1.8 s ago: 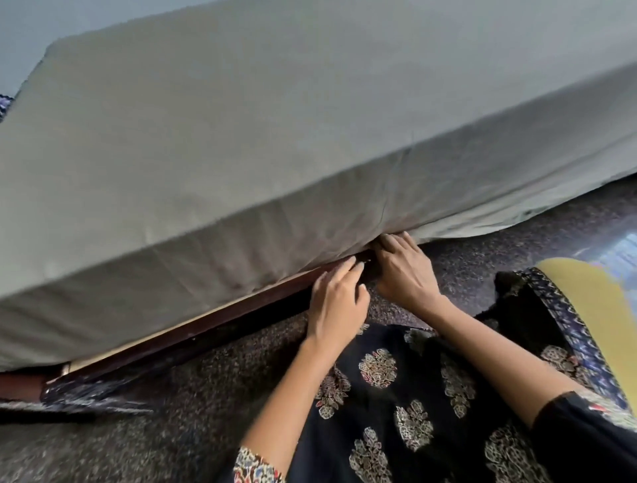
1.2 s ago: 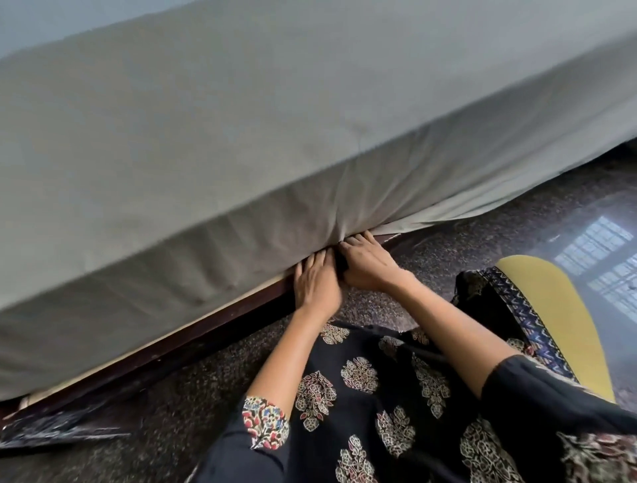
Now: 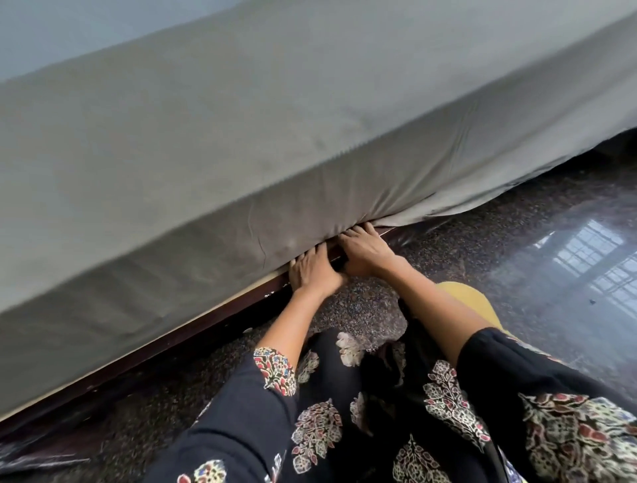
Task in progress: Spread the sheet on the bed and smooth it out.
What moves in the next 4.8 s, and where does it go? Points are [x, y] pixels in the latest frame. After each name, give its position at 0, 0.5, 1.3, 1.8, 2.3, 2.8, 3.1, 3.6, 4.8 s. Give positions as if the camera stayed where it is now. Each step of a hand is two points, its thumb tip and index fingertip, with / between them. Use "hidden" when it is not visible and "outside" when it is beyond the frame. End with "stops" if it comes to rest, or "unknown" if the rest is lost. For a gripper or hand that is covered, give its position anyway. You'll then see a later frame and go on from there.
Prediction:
grey-beige bed sheet: [309, 154] [313, 153] [344, 126] [358, 118] [374, 96] [382, 98] [392, 97] [401, 98] [443, 82]
left hand: [345, 272]/[323, 242] [337, 273]/[324, 244] [347, 268]/[327, 241] [403, 217]/[400, 200] [404, 214]/[412, 198] [427, 228]/[413, 208] [428, 217]/[416, 209] [453, 220]/[449, 205] [471, 187]/[464, 179]
right hand: [343, 258]/[340, 239] [400, 240]/[382, 226] [388, 229]/[384, 218] [387, 216]/[383, 204] [405, 239]/[389, 212] [471, 192]/[461, 192] [470, 196]/[462, 197] [469, 197]/[465, 190] [508, 162]/[508, 171]

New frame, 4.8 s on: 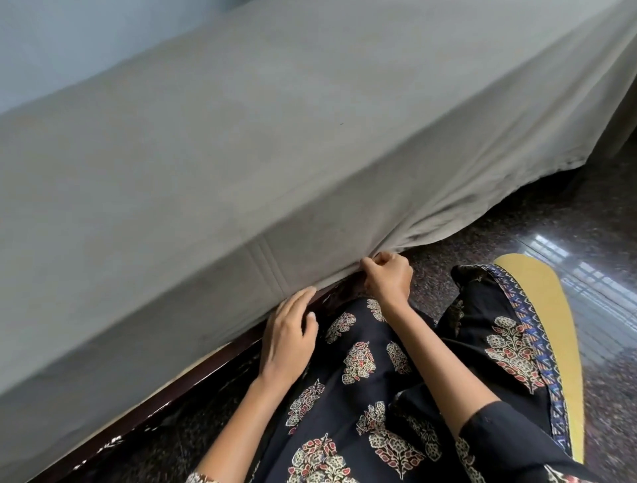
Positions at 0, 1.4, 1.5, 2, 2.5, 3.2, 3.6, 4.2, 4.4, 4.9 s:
grey-beige bed sheet: [274, 184] [293, 163] [297, 161] [305, 154] [312, 149] [313, 148] [314, 148] [330, 128] [326, 125] [341, 97]
left hand: [308, 310]/[312, 290] [374, 267]/[368, 237] [375, 268]/[371, 235] [383, 261]/[372, 224] [402, 251]/[405, 222] [423, 241]/[406, 222] [429, 246]/[407, 214] [436, 251]/[420, 202] [423, 247]/[425, 210] [416, 240]/[434, 209]
right hand: [365, 261]/[365, 272] [382, 256]/[378, 249] [385, 263]/[382, 247] [381, 243]/[382, 242] [426, 232]/[414, 218] [421, 227]/[409, 209] [441, 189]/[444, 191] [457, 179]/[460, 175] [457, 180]/[457, 179] [464, 176]/[467, 178]

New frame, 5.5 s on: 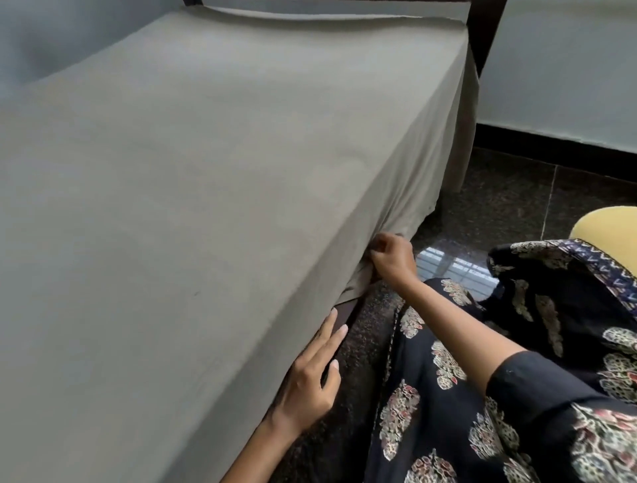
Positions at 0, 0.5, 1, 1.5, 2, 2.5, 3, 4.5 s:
grey-beige bed sheet: [194, 209] [210, 203] [235, 205] [246, 202] [248, 196] [252, 193] [250, 191] [265, 164]
left hand: [335, 357]/[342, 322] [394, 299]/[368, 256] [375, 284]/[364, 245] [375, 277]/[347, 260] [377, 279]/[345, 250] [395, 273]/[367, 251] [400, 253]/[382, 222] [411, 219]/[394, 200]
right hand: [369, 251]/[369, 250] [372, 246]/[386, 248] [397, 267]/[372, 259] [369, 260]/[357, 256] [382, 261]/[368, 260] [369, 260]/[367, 259] [416, 216]/[393, 211] [413, 179]/[414, 183]

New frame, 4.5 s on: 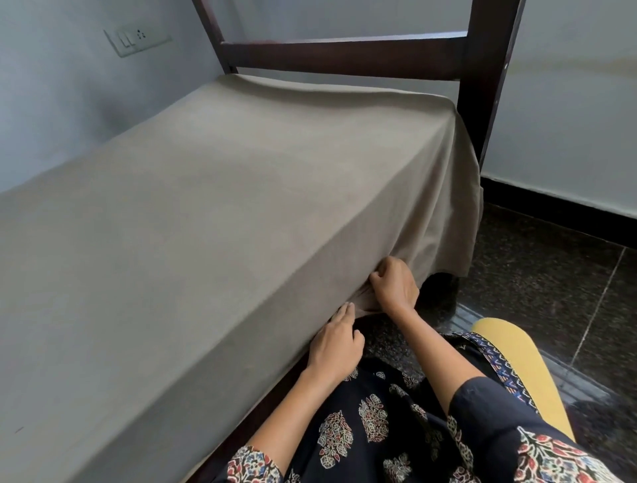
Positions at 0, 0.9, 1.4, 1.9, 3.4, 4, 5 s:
grey-beige bed sheet: [204, 254] [204, 251] [212, 260] [230, 243] [264, 203] [270, 199] [283, 195]
left hand: [357, 325]/[349, 295] [363, 326]/[354, 294] [377, 316]/[361, 278] [369, 313]/[358, 278] [410, 266]/[385, 242] [402, 268]/[393, 252] [426, 249]/[406, 225]
right hand: [378, 271]/[380, 276] [366, 297]/[366, 297] [410, 305]/[382, 270] [411, 265]/[388, 255] [411, 254]/[397, 239] [432, 243]/[427, 238] [438, 193]/[437, 200]

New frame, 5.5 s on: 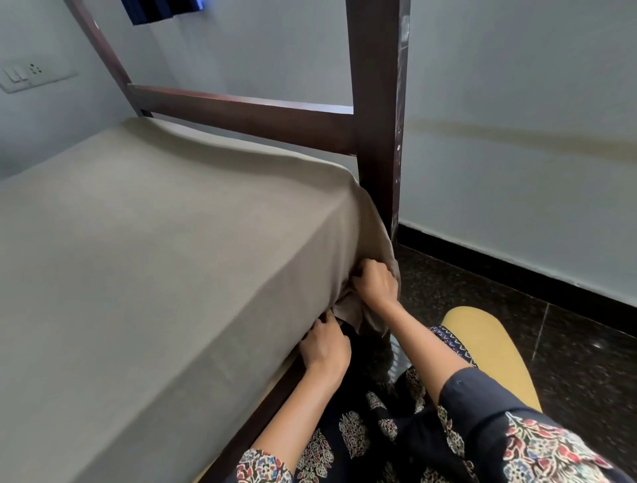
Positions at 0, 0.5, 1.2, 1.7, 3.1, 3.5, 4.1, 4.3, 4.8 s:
grey-beige bed sheet: [164, 279] [167, 277] [180, 267] [185, 264] [183, 263] [181, 265] [180, 264] stops
left hand: [336, 333]/[324, 305] [334, 317]/[338, 303] [374, 282]/[387, 261] [353, 287]/[368, 268] [376, 278]/[378, 276] [361, 279]/[366, 257] [358, 290]/[360, 268] [344, 299]/[350, 281] [343, 312]/[345, 302]
right hand: [356, 276]/[357, 273] [397, 274]/[393, 270] [392, 265]/[403, 281] [391, 263]/[389, 266] [372, 261]/[369, 271] [371, 260]/[382, 275] [386, 246]/[374, 261] [374, 236]/[356, 242] [363, 249]/[360, 251]

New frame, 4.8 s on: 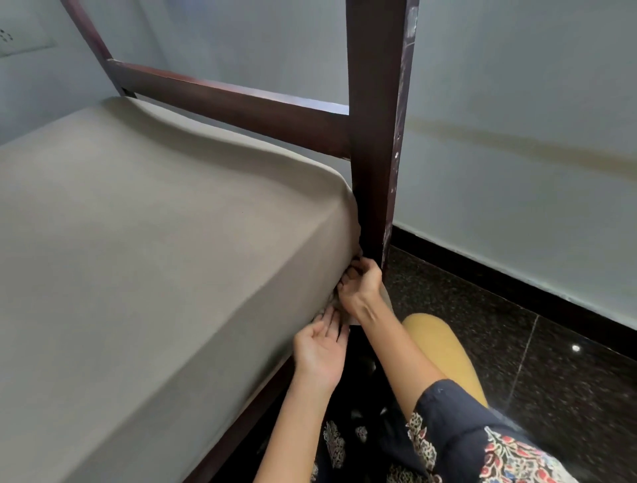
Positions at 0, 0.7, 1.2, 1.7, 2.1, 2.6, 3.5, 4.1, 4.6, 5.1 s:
grey-beige bed sheet: [154, 264] [153, 266] [147, 276] [157, 262] [151, 271] [144, 270] [162, 267] [152, 269] [136, 285] [115, 296]
left hand: [328, 326]/[331, 313] [326, 318]/[331, 299] [318, 309]/[327, 306] [319, 322]/[332, 306] [315, 318]/[326, 306] [328, 306]/[328, 294] [325, 320]/[335, 306] [322, 322]/[325, 293] [328, 327]/[325, 297] [347, 224]/[354, 212]
right hand: [353, 258]/[350, 261] [357, 235]/[339, 241] [358, 250]/[348, 256] [354, 241]/[337, 250] [351, 245]/[340, 254] [355, 249]/[341, 252] [335, 276]/[355, 246] [354, 247]/[332, 265] [358, 263]/[343, 281] [348, 263]/[342, 259]

